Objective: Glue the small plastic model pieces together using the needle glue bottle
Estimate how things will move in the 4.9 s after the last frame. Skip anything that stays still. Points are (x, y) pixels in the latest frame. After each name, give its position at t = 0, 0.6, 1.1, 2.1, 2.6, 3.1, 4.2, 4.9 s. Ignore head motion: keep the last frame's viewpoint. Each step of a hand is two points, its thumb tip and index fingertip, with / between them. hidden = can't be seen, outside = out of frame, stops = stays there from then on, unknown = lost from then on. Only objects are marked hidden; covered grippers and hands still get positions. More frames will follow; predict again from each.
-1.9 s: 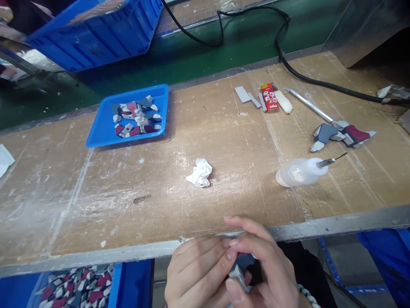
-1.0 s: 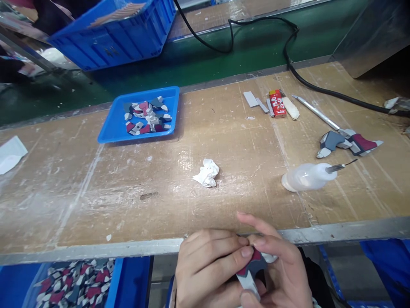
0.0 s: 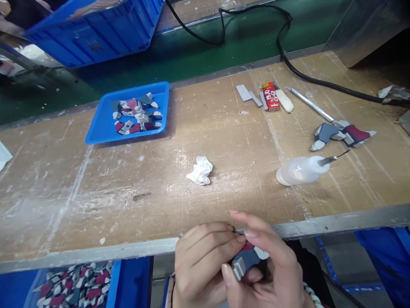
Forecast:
maroon, gray and white plastic model piece: (249, 258) (248, 256) (247, 256) (308, 241) (292, 236) (280, 252) (252, 252) (250, 228)
left hand: (252, 269)/(246, 247) (245, 262)/(245, 248) (244, 266)/(247, 250) (245, 260)/(244, 245) (233, 250)/(242, 247) (239, 266)/(239, 252) (239, 261)/(242, 249) (219, 242)/(226, 236)
right hand: (229, 261)/(245, 231) (232, 260)/(241, 229) (233, 262)/(242, 231) (341, 231)/(295, 225) (305, 211)/(285, 221) (267, 271)/(291, 237) (242, 307)/(248, 236) (256, 235)/(251, 231)

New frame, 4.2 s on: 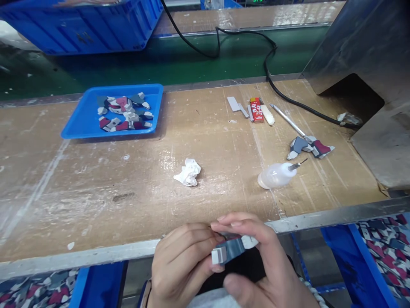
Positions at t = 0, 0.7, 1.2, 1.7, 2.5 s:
maroon, gray and white plastic model piece: (232, 248) (232, 227) (228, 216) (224, 217) (225, 219)
left hand: (220, 259)/(223, 247) (202, 241)/(209, 234) (195, 242)/(209, 244) (195, 229)/(215, 226) (198, 229)/(222, 225)
right hand: (220, 296)/(229, 230) (237, 234)/(233, 228) (238, 221)/(225, 214) (246, 222)/(228, 216) (244, 218)/(222, 217)

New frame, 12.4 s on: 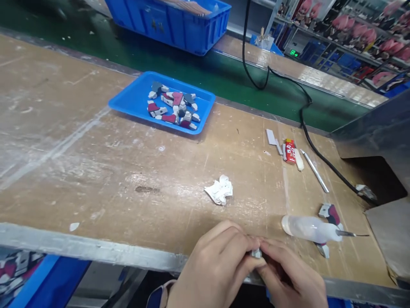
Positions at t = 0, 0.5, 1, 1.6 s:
gray and white plastic model piece: (257, 253) (259, 252) (252, 248) (270, 280)
left hand: (260, 256)/(261, 251) (248, 255)/(259, 253) (227, 241)/(244, 237) (252, 282)/(261, 268)

